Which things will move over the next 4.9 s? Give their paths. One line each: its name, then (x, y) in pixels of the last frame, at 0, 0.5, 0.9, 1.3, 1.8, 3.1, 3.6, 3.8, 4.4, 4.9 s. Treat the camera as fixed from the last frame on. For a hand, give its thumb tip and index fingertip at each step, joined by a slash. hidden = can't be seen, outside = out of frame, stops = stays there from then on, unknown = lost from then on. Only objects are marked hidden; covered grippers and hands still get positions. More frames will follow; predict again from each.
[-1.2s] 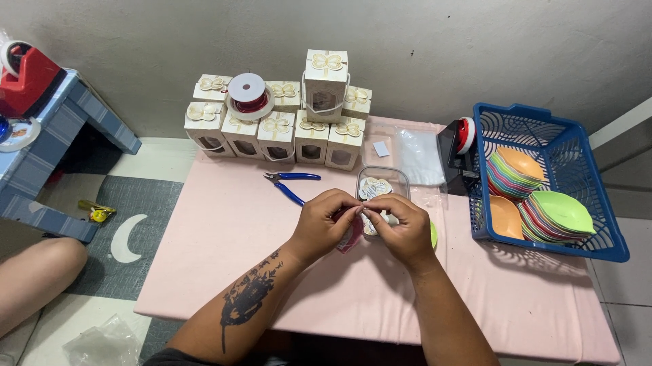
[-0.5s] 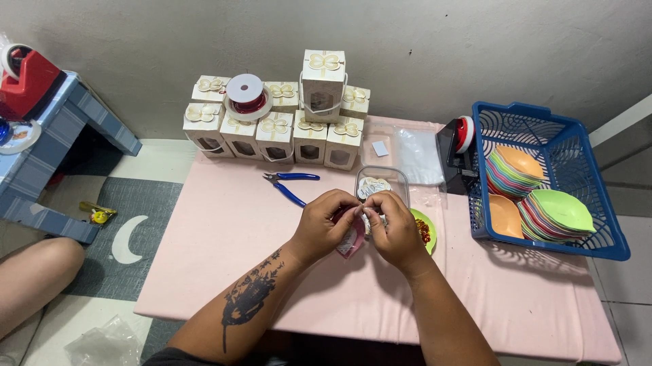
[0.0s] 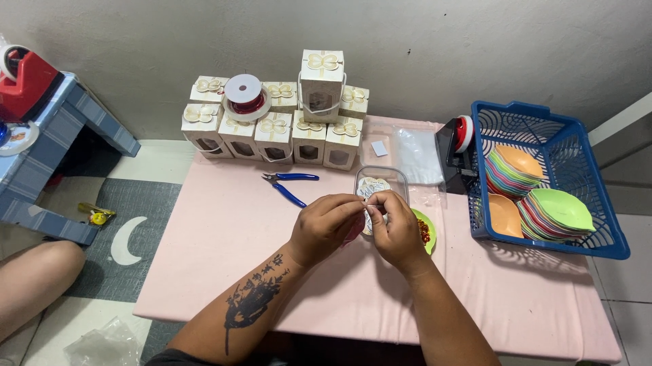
plastic-wrapped pink leaf-shaped dish with heart tag: (354, 228) (355, 233) (354, 240) (360, 236) (359, 221) (360, 212) (361, 214) (358, 219) (354, 236) (352, 239)
left hand: (360, 211)/(367, 204) (361, 208)/(365, 202) (355, 211)/(357, 207) (357, 209)/(358, 204) (347, 197)/(349, 192) (359, 206)/(364, 207) (361, 208)/(364, 209) (358, 207)/(359, 209) (356, 209)/(362, 207) (358, 213)/(363, 208)

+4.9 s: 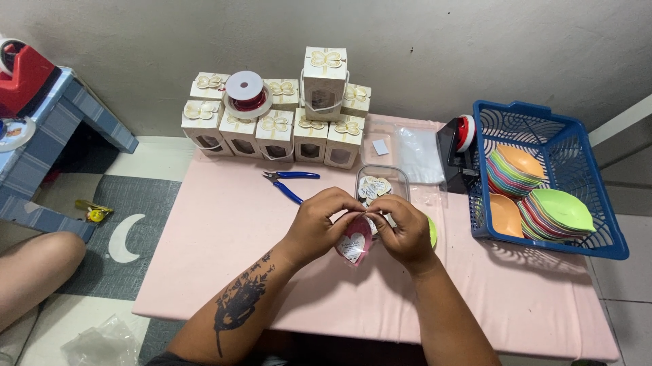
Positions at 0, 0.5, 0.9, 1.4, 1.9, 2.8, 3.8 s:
plastic-wrapped pink leaf-shaped dish with heart tag: (354, 239) (355, 227) (350, 227) (355, 223) (357, 217) (356, 211) (367, 190)
left hand: (360, 212)/(365, 208) (360, 212)/(362, 200) (358, 211)/(360, 202) (355, 208)/(362, 198) (354, 201)/(350, 182) (359, 208)/(354, 178) (306, 196)/(296, 188)
right hand: (367, 210)/(368, 209) (373, 207)/(373, 207) (363, 209)/(365, 203) (373, 202)/(374, 199) (381, 201)/(382, 203) (387, 203)/(389, 219) (400, 190)/(394, 207)

